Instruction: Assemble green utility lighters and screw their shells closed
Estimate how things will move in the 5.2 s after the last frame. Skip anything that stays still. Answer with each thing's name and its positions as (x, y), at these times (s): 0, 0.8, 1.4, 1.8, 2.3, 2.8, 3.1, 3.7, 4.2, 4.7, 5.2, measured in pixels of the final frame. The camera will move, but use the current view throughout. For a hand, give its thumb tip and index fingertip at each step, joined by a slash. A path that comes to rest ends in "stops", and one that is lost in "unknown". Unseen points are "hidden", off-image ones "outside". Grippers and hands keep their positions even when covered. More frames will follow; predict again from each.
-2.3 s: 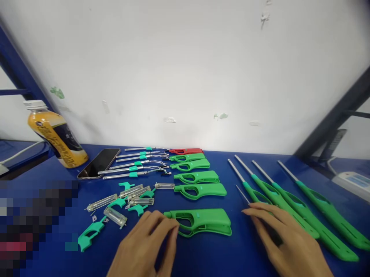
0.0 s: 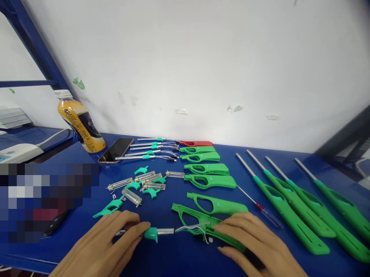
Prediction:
green lower shell half: (207, 225) (207, 235) (206, 235) (206, 235) (206, 235) (205, 235) (205, 236) (206, 237) stops
teal plastic trigger: (151, 192) (151, 192) (151, 192) (151, 192) (151, 192) (151, 192) (151, 192) (151, 192) (153, 193) (191, 238) (198, 241)
left hand: (124, 240)/(147, 227) (129, 244)/(151, 218) (149, 234)/(172, 231) (151, 235)/(173, 228) (146, 233)/(174, 228) (152, 234)/(176, 227) (155, 237)/(175, 227) (148, 210)/(156, 204) (149, 188)/(152, 189) (162, 231)/(188, 229) (172, 234)/(195, 230)
right hand: (222, 244)/(213, 229) (226, 243)/(216, 242) (226, 244)/(215, 238) (226, 243)/(215, 238) (225, 244)/(217, 243) (211, 248)/(210, 236) (215, 241)/(210, 239) (216, 243)/(211, 240) (217, 240)/(212, 240) stops

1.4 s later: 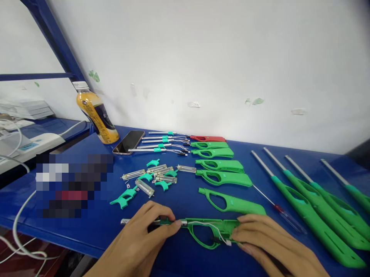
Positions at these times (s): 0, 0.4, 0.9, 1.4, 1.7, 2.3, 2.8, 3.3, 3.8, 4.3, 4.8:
teal plastic trigger: (162, 185) (162, 185) (162, 185) (162, 185) (162, 185) (162, 185) (165, 186) (204, 233) (211, 237) stops
left hand: (162, 225)/(184, 224) (164, 226)/(186, 222) (159, 224)/(187, 221) (165, 225)/(188, 221) (168, 228)/(188, 221) (162, 202)/(169, 196) (162, 181)/(164, 181) (175, 224)/(201, 224) (184, 227)/(207, 225) (182, 231)/(206, 229) (182, 226)/(204, 228)
right hand: (242, 244)/(229, 236) (242, 242)/(229, 236) (241, 243)/(232, 241) (227, 246)/(224, 233) (231, 239)/(224, 237) (232, 242)/(226, 238) (232, 238)/(226, 237) (233, 237)/(226, 237) (234, 238)/(226, 238) (235, 240)/(227, 239) (241, 237)/(231, 239)

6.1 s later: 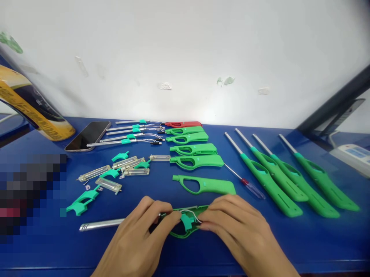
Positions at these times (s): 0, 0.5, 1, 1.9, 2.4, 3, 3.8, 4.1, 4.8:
metal nozzle tube with teal collar and wires: (131, 221) (133, 214) (133, 214) (132, 216) (133, 217) (132, 217) (134, 216) stops
left hand: (156, 219)/(179, 214) (155, 213)/(181, 212) (165, 213)/(183, 214) (174, 223)/(183, 214) (174, 225)/(183, 214) (176, 224)/(186, 216) (177, 227)/(185, 219) stops
right hand: (206, 223)/(200, 224) (205, 222)/(199, 224) (204, 223)/(198, 225) (203, 216)/(202, 224) (201, 217)/(202, 230) (203, 222)/(202, 233) (208, 213)/(196, 202) (211, 213)/(196, 215) (211, 215)/(197, 212)

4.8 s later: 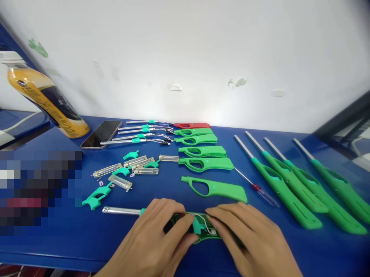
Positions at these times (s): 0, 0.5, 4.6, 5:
clear plastic fuel tank: (146, 172) (147, 172) (219, 230) (221, 230)
left hand: (187, 229)/(194, 223) (144, 174)/(151, 166) (188, 217)/(192, 242) (190, 220)/(196, 245)
right hand: (222, 219)/(207, 215) (225, 217)/(213, 210) unknown

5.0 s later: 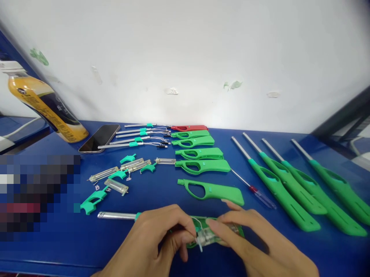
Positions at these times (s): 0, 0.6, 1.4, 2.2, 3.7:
clear plastic fuel tank: (215, 234) (231, 219) (230, 220) (226, 218) (223, 219)
left hand: (185, 224)/(190, 250) (196, 215)/(201, 221) (201, 209)/(206, 224) (195, 211)/(206, 217) (194, 216)/(205, 219)
right hand: (213, 227)/(215, 230) (238, 211)/(231, 214) (236, 211)/(230, 221) (233, 213)/(225, 213) (228, 218)/(218, 211)

